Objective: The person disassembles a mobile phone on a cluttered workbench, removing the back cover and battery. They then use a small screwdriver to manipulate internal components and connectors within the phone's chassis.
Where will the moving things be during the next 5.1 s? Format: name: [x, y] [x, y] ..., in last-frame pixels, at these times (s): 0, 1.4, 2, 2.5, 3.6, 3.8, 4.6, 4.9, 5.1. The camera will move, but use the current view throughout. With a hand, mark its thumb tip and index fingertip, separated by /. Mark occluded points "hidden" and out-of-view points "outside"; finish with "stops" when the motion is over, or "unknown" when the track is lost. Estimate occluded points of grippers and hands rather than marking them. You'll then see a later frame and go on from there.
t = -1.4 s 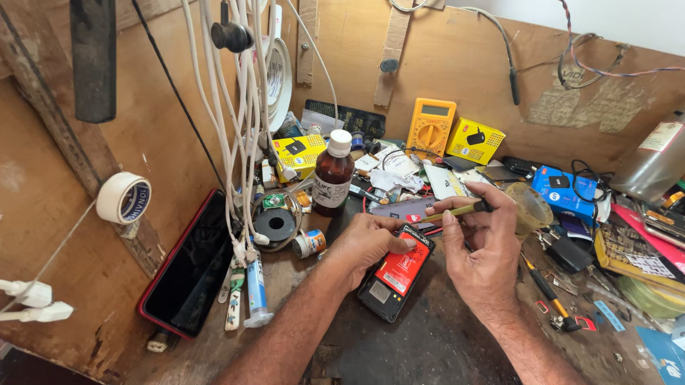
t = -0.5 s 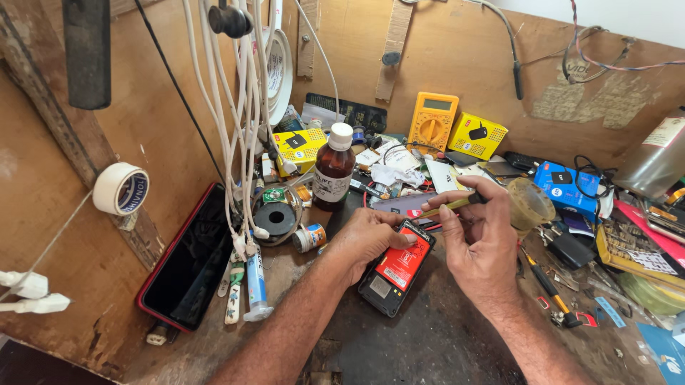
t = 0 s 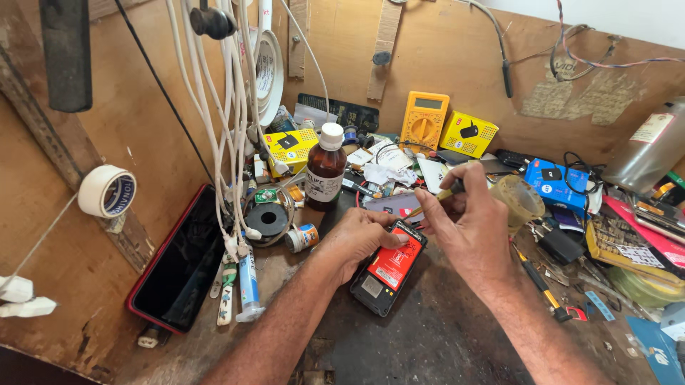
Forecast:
small yellow screwdriver with black cap: [437, 199] [426, 193] [435, 193] [435, 191] [436, 189] [437, 188] [498, 176] [446, 239] [440, 238]
left hand: [402, 241]/[408, 225] [400, 242]/[404, 222] [399, 243]/[401, 224] [398, 243]/[401, 223] [402, 243]/[403, 224] [401, 243]/[407, 229] [407, 251]/[404, 228] [399, 232]/[397, 214] [397, 232]/[393, 213]
right hand: [423, 194]/[445, 183] [410, 195]/[431, 178] [414, 196]/[436, 178] [414, 198]/[432, 174] [414, 194]/[437, 176] [419, 195]/[434, 170] [474, 179]/[483, 165] [427, 241]/[435, 229] [420, 239]/[434, 231]

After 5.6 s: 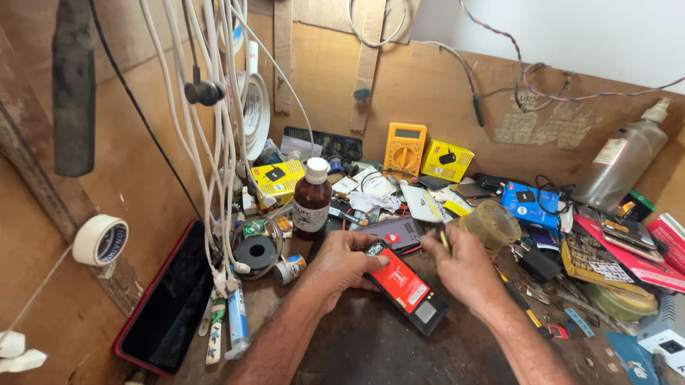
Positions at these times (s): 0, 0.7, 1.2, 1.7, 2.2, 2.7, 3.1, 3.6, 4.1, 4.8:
small yellow screwdriver with black cap: [444, 240] [404, 232] [404, 235] [432, 215] [421, 235] [416, 242] [416, 244] [416, 243] [403, 227] [402, 219]
right hand: [424, 242]/[430, 250] [385, 237]/[390, 240] [388, 237]/[392, 239] [414, 216]/[411, 207] [423, 236]/[431, 214] [419, 243]/[424, 224] [418, 244]/[424, 225] [416, 244]/[421, 224] [391, 224]/[405, 213] [387, 226]/[399, 206]

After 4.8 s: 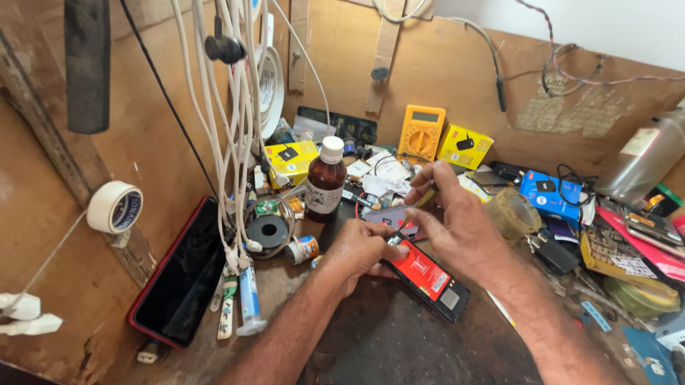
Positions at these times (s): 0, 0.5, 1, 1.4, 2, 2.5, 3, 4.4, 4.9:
small yellow screwdriver with black cap: [421, 203] [419, 202] [422, 204] [418, 201] [415, 207] [418, 203] [424, 201] [465, 253] [458, 244]
right hand: [404, 210]/[418, 190] [406, 206]/[422, 193] [402, 211]/[424, 195] [409, 213]/[418, 188] [409, 217]/[422, 202] [412, 215]/[419, 203] [409, 204]/[420, 197] [456, 260]/[464, 257] [440, 246]/[445, 251]

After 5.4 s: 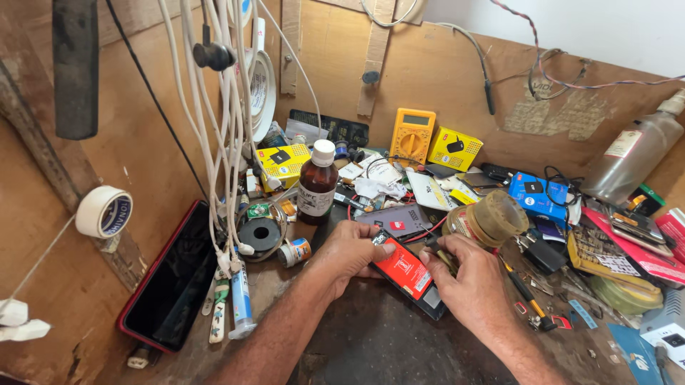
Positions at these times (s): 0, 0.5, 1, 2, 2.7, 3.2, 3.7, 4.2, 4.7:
black mobile phone with red battery: [408, 274] [409, 272] [410, 272] [409, 260] stops
small yellow screwdriver with black cap: [444, 257] [451, 255] [486, 228] [464, 235] [465, 235] [463, 236] [462, 235] [453, 226] [445, 226]
right hand: [425, 256]/[440, 247] [430, 257]/[431, 262] [465, 229]/[460, 218] [463, 234]/[483, 205] [463, 236]/[484, 207] [461, 235]/[480, 207] [455, 235]/[470, 212] [434, 228]/[455, 213] [431, 229]/[441, 207]

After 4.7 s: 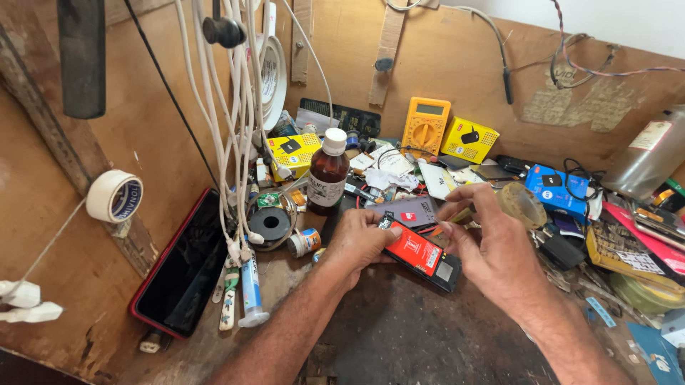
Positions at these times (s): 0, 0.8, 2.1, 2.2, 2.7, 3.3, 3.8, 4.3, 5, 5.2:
small yellow screwdriver with black cap: [458, 218] [458, 212] [461, 215] [460, 215] [456, 216] [457, 213] [457, 210] [458, 211] [501, 201] [551, 199]
left hand: [400, 231]/[395, 228] [398, 233]/[394, 230] [396, 232]/[395, 230] [398, 231]/[396, 230] [397, 233]/[394, 230] [397, 233]/[393, 230] [397, 232]/[393, 229] [397, 232]/[395, 229] [410, 254]/[403, 226] [408, 237]/[404, 223]
right hand: [444, 221]/[454, 199] [440, 219]/[459, 199] [437, 219]/[463, 204] [439, 223]/[459, 203] [437, 221]/[454, 201] [439, 219]/[455, 200] [439, 218]/[455, 202] [436, 216]/[456, 202] [487, 201]/[514, 168] [533, 196]/[552, 178]

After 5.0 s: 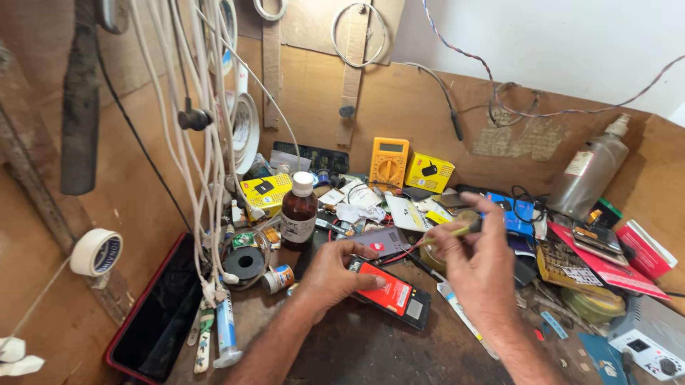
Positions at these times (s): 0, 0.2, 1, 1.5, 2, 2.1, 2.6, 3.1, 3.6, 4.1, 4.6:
black mobile phone with red battery: [389, 292] [392, 273] [380, 257] [375, 266] [378, 267] [372, 266] [373, 269] [377, 276] stops
small yellow screwdriver with black cap: [455, 232] [494, 229] [434, 274] [440, 270] [432, 275] [445, 271] [426, 274] [427, 252] [401, 251] [405, 255] [428, 232]
translucent yellowish plastic jar: [467, 226] [467, 226] [467, 226] [476, 244] [491, 260] stops
left hand: [382, 285]/[375, 258] [377, 269]/[375, 256] [383, 269]/[387, 252] [377, 259]/[377, 251] [376, 258]/[375, 253] [373, 259]/[371, 251] [372, 263]/[365, 253] [370, 268]/[363, 247] stops
right hand: [442, 232]/[463, 202] [479, 226]/[494, 209] [428, 280]/[434, 269] [427, 272]/[435, 268] [425, 281]/[432, 272] [429, 277]/[437, 274] [421, 284]/[429, 277] [407, 253]/[413, 259] [386, 254]/[391, 251] [386, 255]/[390, 253] [411, 233]/[405, 235]

